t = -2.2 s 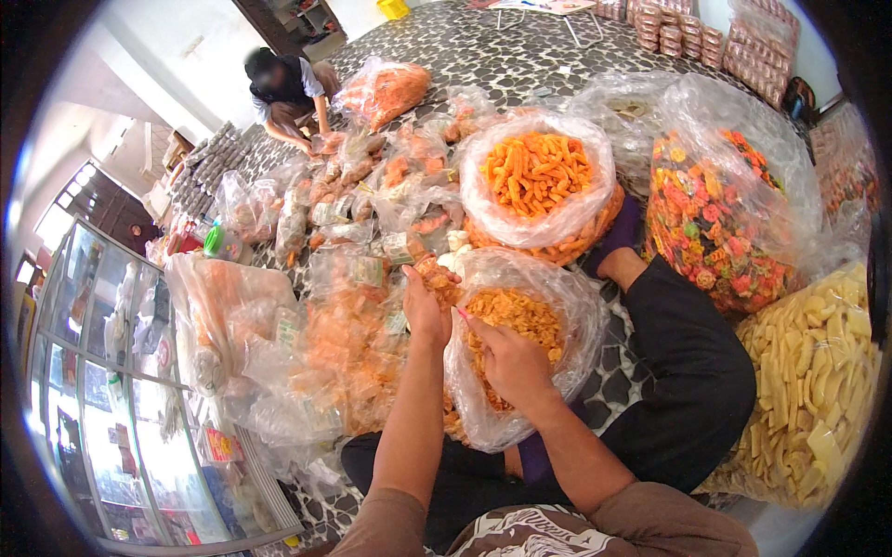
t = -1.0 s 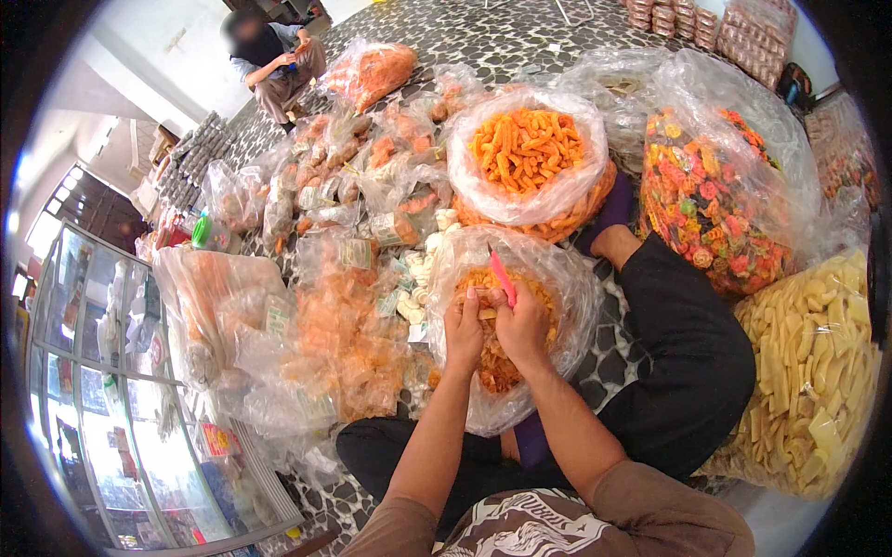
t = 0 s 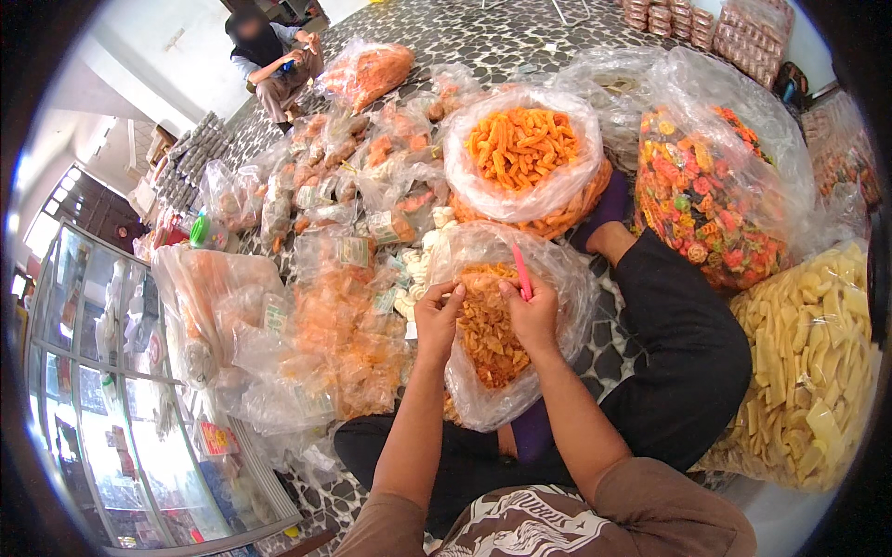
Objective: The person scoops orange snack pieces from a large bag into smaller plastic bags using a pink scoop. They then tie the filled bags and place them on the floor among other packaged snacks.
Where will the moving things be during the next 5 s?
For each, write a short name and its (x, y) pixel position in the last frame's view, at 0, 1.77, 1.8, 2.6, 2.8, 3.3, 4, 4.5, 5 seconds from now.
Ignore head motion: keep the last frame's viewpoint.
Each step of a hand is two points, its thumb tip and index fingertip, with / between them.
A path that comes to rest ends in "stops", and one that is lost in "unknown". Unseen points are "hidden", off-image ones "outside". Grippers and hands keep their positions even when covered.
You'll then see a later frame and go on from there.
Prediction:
pink utility knife: (523, 272) (484, 293) (477, 296) (437, 352) (429, 341) (479, 295) (475, 310) (484, 333) (485, 308)
small clear packet of orange chips: (482, 292) (439, 326) (426, 325) hidden hidden hidden hidden hidden hidden
small clear packet of orange chips: hidden hidden hidden (444, 374) (420, 367) (445, 319) (466, 308) (464, 317) (468, 316)
left hand: (461, 285)/(462, 282) (414, 325)/(412, 319) (403, 332)/(401, 326) (385, 356)/(388, 353) (394, 353)/(396, 349) (428, 317)/(439, 311) (462, 304)/(461, 296) (447, 306)/(454, 301) (456, 310)/(465, 307)
right hand: (501, 284)/(505, 283) (469, 306)/(473, 303) (460, 311)/(463, 308) (442, 374)/(450, 360) (423, 366)/(433, 355) (467, 320)/(474, 310) (500, 346)/(479, 310) (508, 366)/(487, 332) (478, 322)/(486, 309)

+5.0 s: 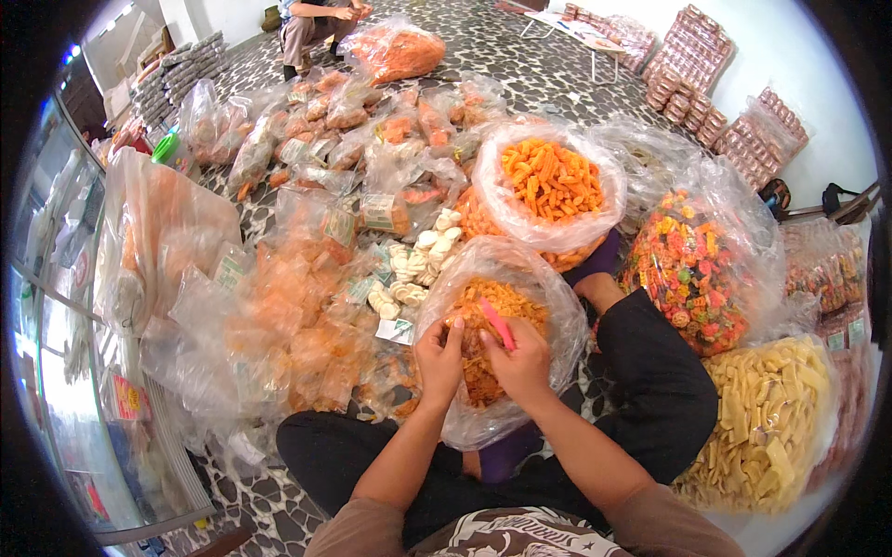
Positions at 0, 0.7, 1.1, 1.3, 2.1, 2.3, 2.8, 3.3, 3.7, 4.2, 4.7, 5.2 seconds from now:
pink utility knife: (498, 324) (506, 323) (509, 323) (509, 319) (532, 313) (505, 338) (533, 293) (534, 284) (546, 284) (405, 336) (395, 364) (396, 369)
small clear packet of orange chips: (471, 329) (483, 336) (482, 332) (482, 327) (488, 332) (483, 327) (498, 309) (496, 307) (500, 302) (362, 328) (304, 353) hidden
left hand: (457, 319)/(462, 318) (480, 330)/(477, 323) (477, 330)/(478, 325) (475, 328)/(480, 326) (467, 315)/(472, 315) (472, 302)/(471, 302) (483, 294)/(475, 291) (482, 288)/(476, 289) (480, 288)/(472, 283) (339, 339)/(336, 334) (324, 365)/(320, 363) (355, 366)/(353, 362)
right hand: (487, 337)/(497, 326) (496, 333)/(502, 335) (493, 336)/(499, 339) (490, 334)/(495, 339) (507, 326)/(512, 325) (501, 339)/(508, 331) (516, 304)/(515, 312) (520, 296)/(520, 308) (528, 294)/(529, 301) (396, 345)/(397, 334) (399, 388)/(404, 379) (397, 388)/(405, 379)

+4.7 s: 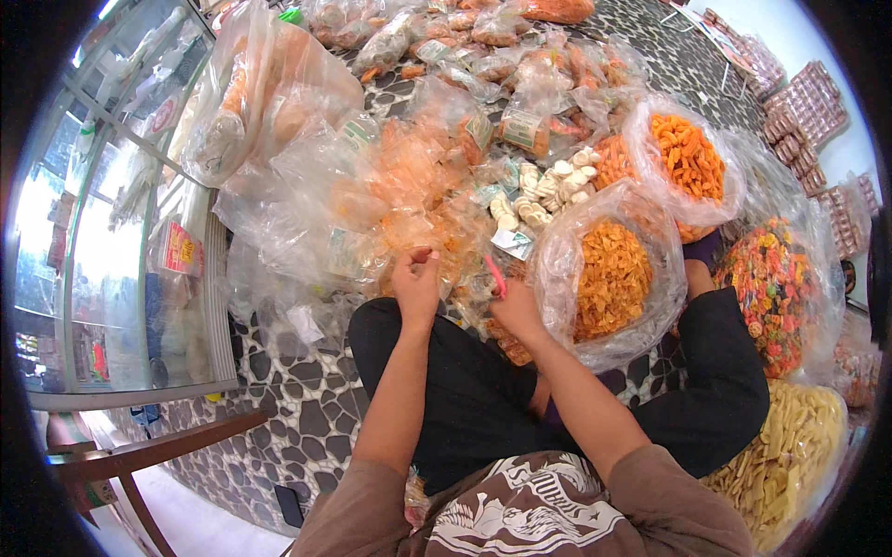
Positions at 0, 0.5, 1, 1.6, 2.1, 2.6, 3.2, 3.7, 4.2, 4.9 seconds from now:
pink utility knife: (496, 277) (497, 282) (593, 237) (625, 237) (623, 218) (615, 234) (638, 235) (620, 243) (616, 248) (631, 249)
small clear packet of orange chips: hidden (492, 308) (556, 250) (592, 206) (590, 212) (588, 208) (613, 238) (606, 248) (601, 257) (614, 255)
left hand: (431, 255)/(426, 252) (466, 263)/(461, 260) (552, 245)/(550, 243) (596, 199)/(589, 211) (591, 197)/(578, 215) (583, 185)/(572, 206) (602, 212)/(590, 238) (603, 224)/(589, 246) (598, 228)/(592, 250) (613, 239)/(602, 249)
right hand: (493, 302)/(499, 294) (492, 301)/(501, 295) (563, 251)/(565, 247) (622, 262)/(638, 230) (616, 260)/(633, 220) (610, 276)/(620, 238) (627, 241)/(636, 242) (619, 252)/(624, 252) (616, 258)/(621, 256) (629, 258)/(635, 253)

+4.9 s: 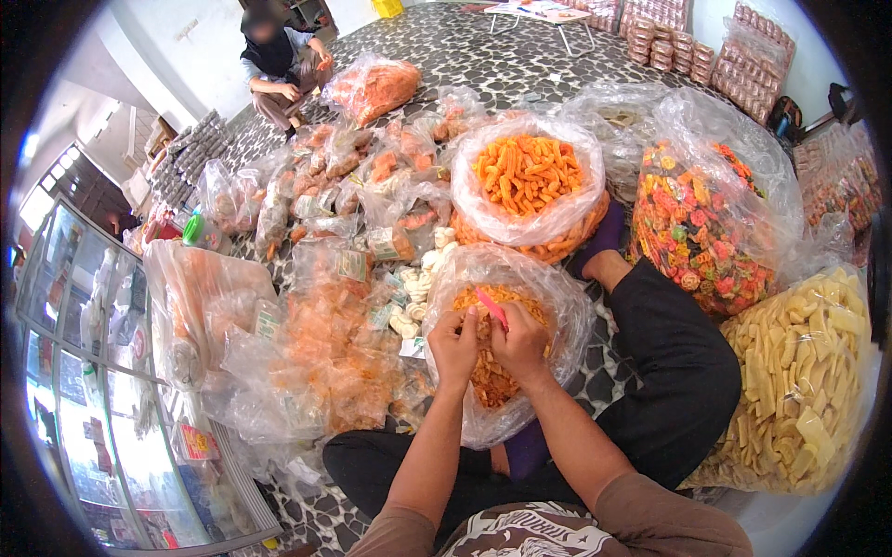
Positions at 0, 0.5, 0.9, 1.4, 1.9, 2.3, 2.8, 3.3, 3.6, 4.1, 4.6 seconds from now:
pink utility knife: (492, 308) (499, 297) (499, 325) (515, 289) (517, 269) (521, 270) (517, 289) (412, 338) (423, 381) (433, 385) (465, 323)
small clear packet of orange chips: (481, 322) (480, 319) (475, 322) (489, 308) (494, 305) (494, 304) (434, 338) (325, 377) hidden hidden hidden
small clear packet of orange chips: hidden hidden hidden hidden hidden hidden hidden hidden hidden (430, 405) (420, 348)
left hand: (472, 309)/(472, 321) (462, 320)/(471, 334) (462, 299)/(468, 305) (473, 295)/(471, 297) (480, 295)/(476, 296) (468, 296)/(467, 300) (417, 339)/(412, 333) (328, 385)/(318, 383) (367, 375)/(364, 373) (374, 379)/(380, 377) (400, 344)/(405, 334)
right hand: (495, 316)/(499, 309) (497, 311)/(503, 308) (496, 327)/(495, 317) (506, 297)/(515, 301) (508, 287)/(522, 297) (516, 286)/(524, 289) (494, 298)/(495, 306) (405, 353)/(410, 359) (431, 400)/(436, 395) (431, 399)/(439, 396) (440, 335)/(442, 339)

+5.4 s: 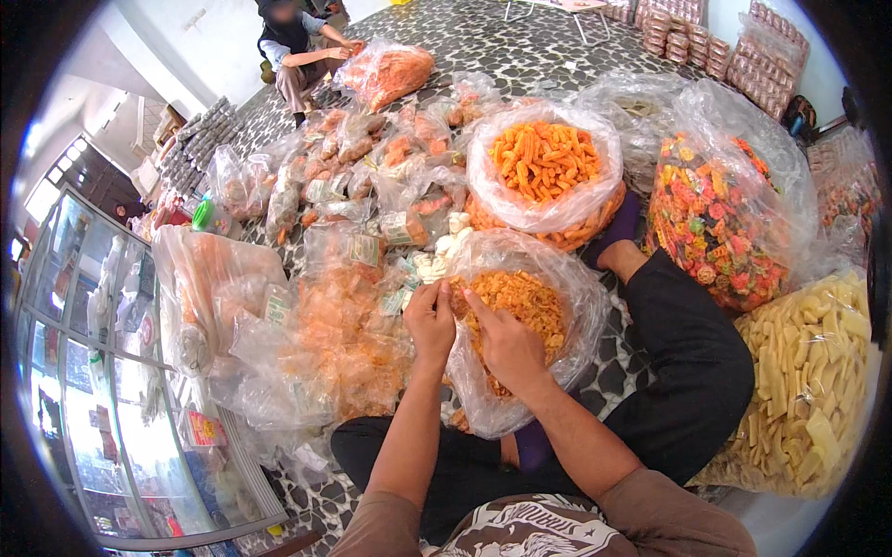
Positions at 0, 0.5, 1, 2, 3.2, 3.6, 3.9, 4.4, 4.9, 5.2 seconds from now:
pink utility knife: (467, 292) (467, 308) (495, 300) (511, 284) (519, 290) (541, 278) (518, 298) (530, 269) stops
small clear packet of orange chips: (456, 297) (443, 288) (447, 280) (490, 309) (503, 312) (500, 293) (486, 294) (497, 289) stops
left hand: (445, 284)/(445, 280) (424, 273)/(430, 276) (422, 280)/(437, 281) (474, 290)/(478, 288) (492, 304)/(487, 297) (470, 293)/(469, 296) (461, 282)/(460, 287) (477, 274)/(480, 282) stops
right hand: (486, 329)/(471, 292) (488, 340)/(472, 307) (499, 311)/(503, 301) (496, 298)/(501, 300) (509, 301)/(516, 298) (520, 293)/(525, 288) (509, 302)/(514, 286) (512, 284)/(516, 290) (514, 282)/(523, 283) (518, 279)/(527, 280)

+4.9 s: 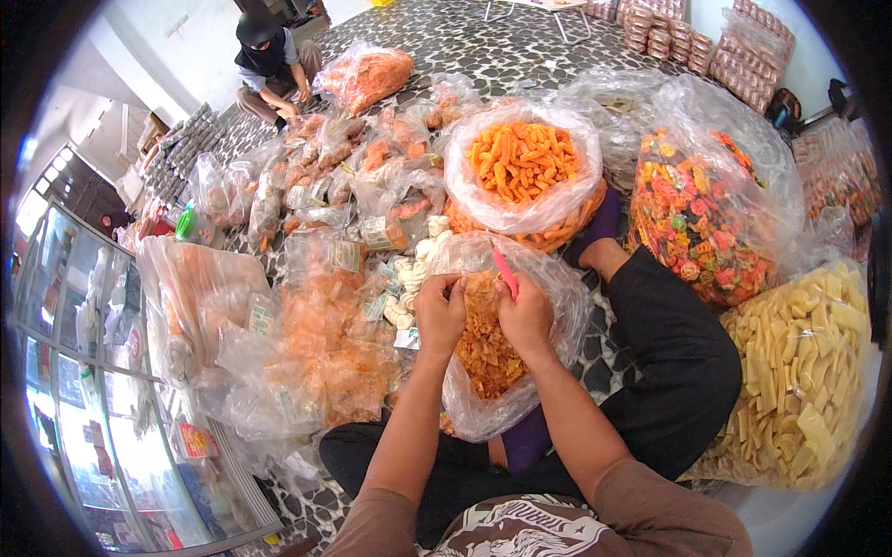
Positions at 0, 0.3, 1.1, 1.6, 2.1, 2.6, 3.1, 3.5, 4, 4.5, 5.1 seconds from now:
pink utility knife: (506, 274) (506, 270) (515, 268) (502, 292) (429, 396) (432, 375) (428, 368) (428, 370) (395, 343) (408, 318) (423, 321)
small clear packet of orange chips: (481, 292) (479, 292) (484, 294) (423, 307) (320, 378) hidden hidden hidden hidden hidden hidden
small clear packet of orange chips: hidden hidden hidden hidden hidden hidden (413, 390) (413, 387) (368, 362) (399, 315) (405, 306)
left hand: (465, 280)/(460, 279) (459, 281)/(455, 283) (458, 284)/(454, 287) (399, 313)/(398, 311) (316, 381)/(309, 381) (352, 372)/(351, 370) (398, 380)/(397, 378) (403, 382)/(403, 383) (360, 359)/(363, 356) (396, 310)/(401, 309) (387, 295)/(396, 297)
right hand: (494, 285)/(503, 286) (498, 281)/(508, 282) (498, 293)/(505, 301) (480, 307)/(482, 308) (444, 412)/(446, 404) (436, 393)/(440, 390) (423, 391)/(430, 386) (410, 390)/(418, 387) (394, 366)/(397, 350) (434, 350)/(417, 318) (448, 357)/(426, 325)

